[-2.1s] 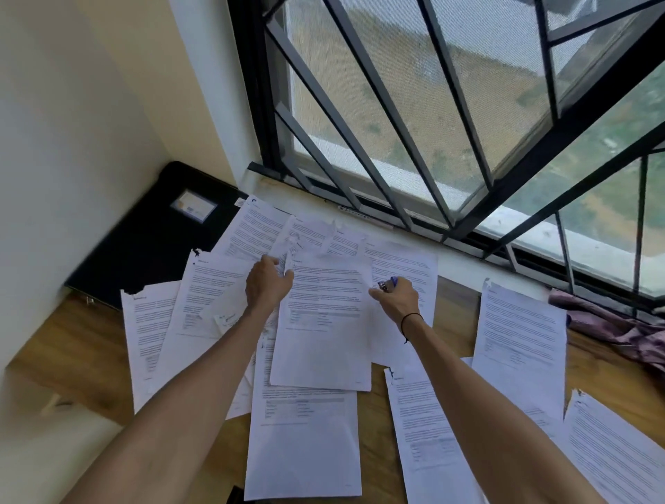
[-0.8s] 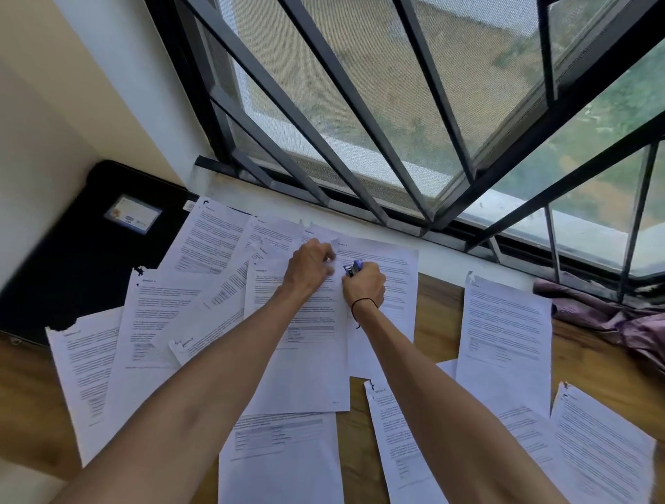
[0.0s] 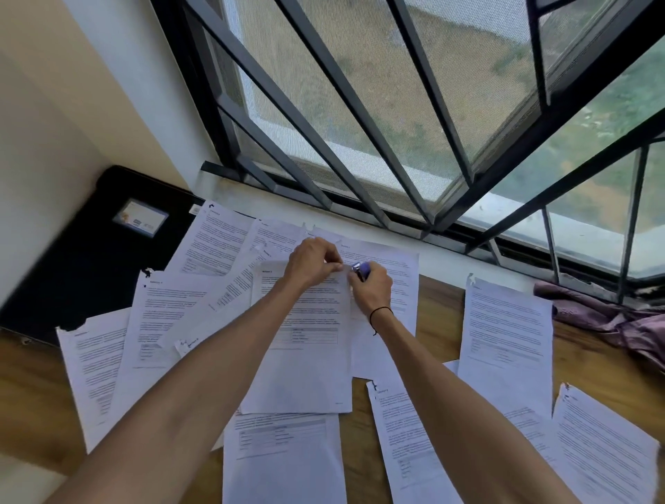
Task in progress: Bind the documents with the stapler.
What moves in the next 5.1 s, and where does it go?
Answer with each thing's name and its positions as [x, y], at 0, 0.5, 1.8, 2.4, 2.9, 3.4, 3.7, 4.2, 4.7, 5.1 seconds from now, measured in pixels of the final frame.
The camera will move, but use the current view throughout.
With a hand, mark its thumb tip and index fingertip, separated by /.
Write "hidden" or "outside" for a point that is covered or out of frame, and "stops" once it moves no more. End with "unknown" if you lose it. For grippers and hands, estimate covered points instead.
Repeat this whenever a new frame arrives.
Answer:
small blue stapler: [361, 270] [361, 286] [364, 285] [365, 286] [365, 286] [366, 284] [377, 281] [381, 284] [348, 284] [258, 279]
set of printed pages: [301, 339] [302, 340] [305, 343] [305, 344] [305, 345] [307, 344] [312, 345] [311, 334] [285, 301] [204, 277]
left hand: [343, 267]/[338, 264] [346, 272]/[342, 268] [356, 286]/[353, 278] [358, 288]/[355, 278] [373, 307]/[365, 284] [370, 306]/[363, 282] [321, 285]/[305, 270] [285, 279]/[288, 273] [248, 298]/[253, 288] [158, 274]/[160, 270]
right hand: [353, 273]/[359, 278] [359, 281]/[361, 284] [351, 293]/[362, 286] [354, 299]/[367, 295] [361, 293]/[365, 291] [366, 292]/[372, 294] [367, 288]/[374, 290] [359, 296]/[372, 294] [321, 287]/[339, 294] [239, 289]/[252, 290]

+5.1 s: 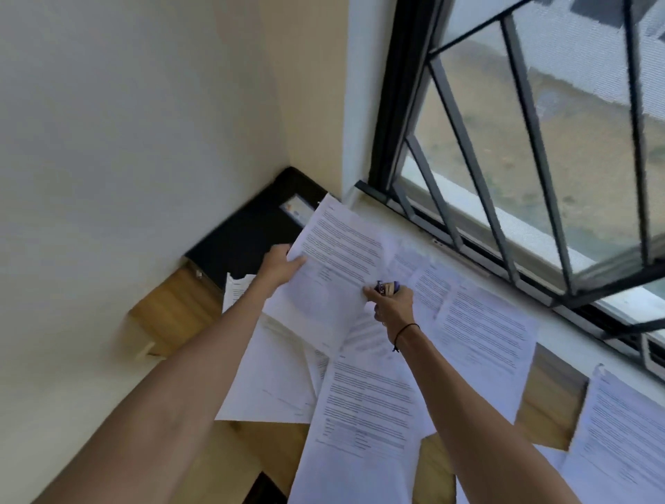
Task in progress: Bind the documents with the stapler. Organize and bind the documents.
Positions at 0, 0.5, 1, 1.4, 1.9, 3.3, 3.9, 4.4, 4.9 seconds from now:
small blue stapler: [387, 288] [336, 246] [320, 231] [308, 228] [275, 222] [281, 231] stops
set of printed pages: [330, 272] [293, 236] [271, 222] stops
left hand: [304, 257]/[305, 255] [263, 221]/[252, 207] [255, 228]/[252, 217] [269, 239]/[265, 231] [269, 248]/[264, 239] [239, 310]/[231, 313] [263, 299]/[252, 288] [305, 307]/[300, 293] [338, 306]/[330, 288]
right hand: [364, 291]/[374, 296] [312, 249]/[325, 252] [304, 237]/[320, 235] [306, 237]/[315, 232] [277, 232]/[283, 218] [307, 283]/[307, 265] [314, 301]/[313, 278] [348, 315]/[360, 295] [390, 307]/[407, 290]

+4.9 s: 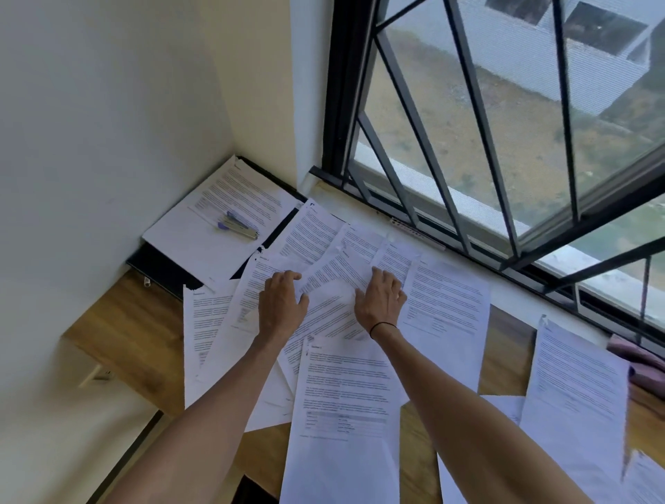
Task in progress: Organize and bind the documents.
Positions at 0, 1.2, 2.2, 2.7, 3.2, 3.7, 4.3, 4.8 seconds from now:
printed sheet: [338, 279] [363, 261] [362, 298] [316, 332] [281, 400] [261, 403] [348, 416] [366, 382]
printed sheet: [345, 418] [345, 418] [345, 418] [345, 418] [345, 418] [364, 406] [368, 427] [371, 448]
left hand: [308, 296]/[297, 279] [320, 313]/[291, 278] [331, 253]/[331, 249] [288, 292]/[282, 287] [246, 357]/[246, 349] [237, 363]/[236, 359] [308, 349]/[294, 340] [325, 333]/[320, 319]
right hand: [359, 290]/[374, 271] [421, 228]/[418, 227] [382, 219]/[387, 226] [362, 280]/[383, 258] [372, 375]/[375, 341] [417, 349]/[413, 352] [399, 336]/[395, 339] [386, 335]/[382, 323]

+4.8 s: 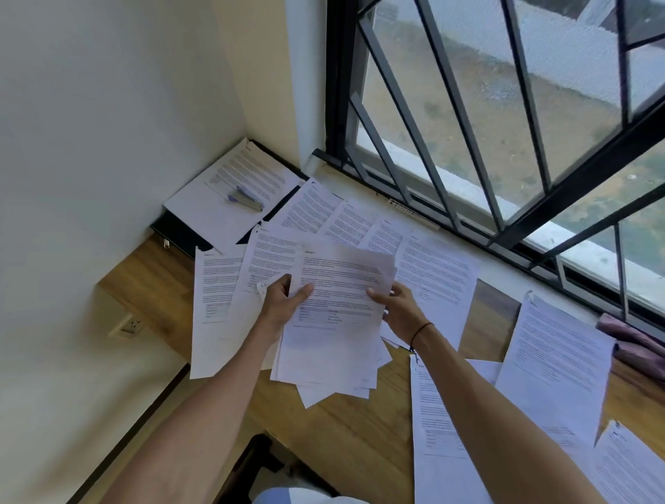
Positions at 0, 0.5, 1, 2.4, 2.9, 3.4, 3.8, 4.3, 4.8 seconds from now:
printed sheet: [335, 315] [364, 249] [379, 256] [452, 321] [459, 335] [439, 359] [482, 378] [506, 382] [420, 348]
left hand: [313, 288]/[310, 277] [343, 256]/[334, 235] [363, 271]/[360, 277] [438, 304]/[433, 296] [448, 319]/[438, 315] [429, 345]/[419, 337] [474, 361]/[465, 354] [499, 366]/[488, 360] [408, 338]/[401, 329]
right hand: [366, 292]/[366, 284] [396, 243]/[394, 243] [389, 269]/[391, 275] [518, 331]/[517, 347] [551, 378]/[547, 361] [557, 416]/[559, 396] [575, 436]/[591, 418] [601, 468]/[615, 458] [537, 420]/[548, 408]

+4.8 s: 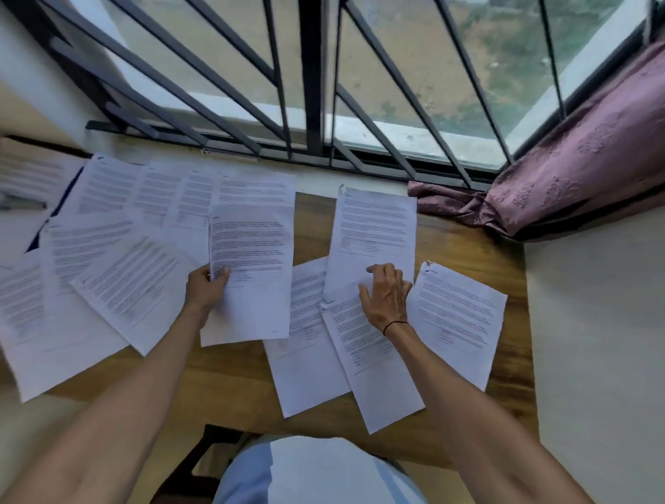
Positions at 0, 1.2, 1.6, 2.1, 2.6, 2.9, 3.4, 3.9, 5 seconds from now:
printed sheet: [249, 273] [176, 263] [155, 257] [138, 257] [137, 264] [136, 261] [112, 279] [109, 281] [70, 237]
printed sheet: [140, 289] [140, 289] [140, 289] [140, 289] [140, 289] [140, 289] [140, 289] [140, 289] [12, 263]
left hand: [229, 269]/[227, 265] [149, 259]/[151, 256] [128, 249]/[131, 245] [115, 243]/[116, 239] [120, 248]/[125, 244] [119, 244]/[122, 240] [86, 265]/[94, 264] [84, 275]/[79, 267] [29, 227]/[33, 224]
right hand: [363, 287]/[370, 275] [267, 255]/[274, 242] [238, 234]/[245, 221] [182, 193]/[190, 190] [127, 196]/[148, 184] [113, 194]/[131, 177] [71, 221]/[82, 198] [86, 233]/[85, 220] [136, 257]/[133, 230]

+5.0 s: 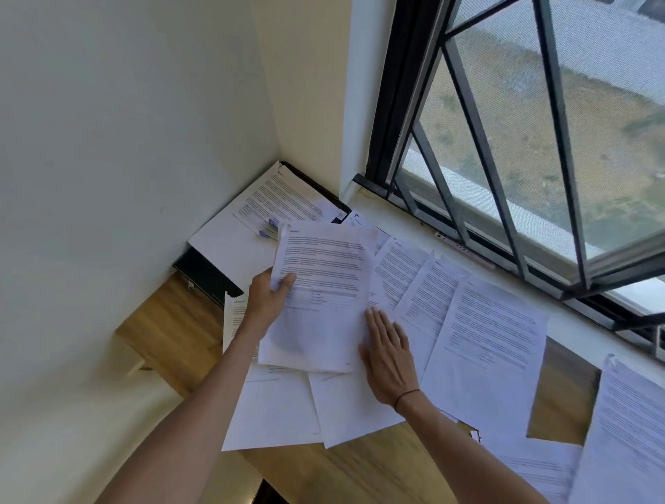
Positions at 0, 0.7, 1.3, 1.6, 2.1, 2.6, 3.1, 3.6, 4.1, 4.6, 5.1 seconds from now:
printed sheet: [318, 296] [267, 220] [312, 256] [331, 277] [354, 311] [373, 348] [387, 365] [402, 367] [433, 376] [448, 377] [448, 378]
printed sheet: [353, 390] [358, 366] [321, 329] stops
left hand: [293, 275]/[292, 269] [242, 223]/[236, 216] [278, 243]/[277, 238] [298, 257]/[298, 251] [325, 290]/[325, 280] [353, 332]/[352, 318] [365, 345]/[365, 332] [377, 343]/[378, 333] [411, 348]/[410, 337] [429, 351]/[426, 335] [433, 348]/[429, 334]
right hand: [365, 343]/[373, 312] [364, 339]/[365, 321] [383, 310]/[376, 299] [383, 282]/[376, 295] [380, 282]/[386, 277] [399, 321]/[400, 313] [417, 342]/[417, 332] [435, 342]/[439, 338] [496, 340]/[497, 361] [515, 350]/[554, 356] [505, 348]/[535, 360]

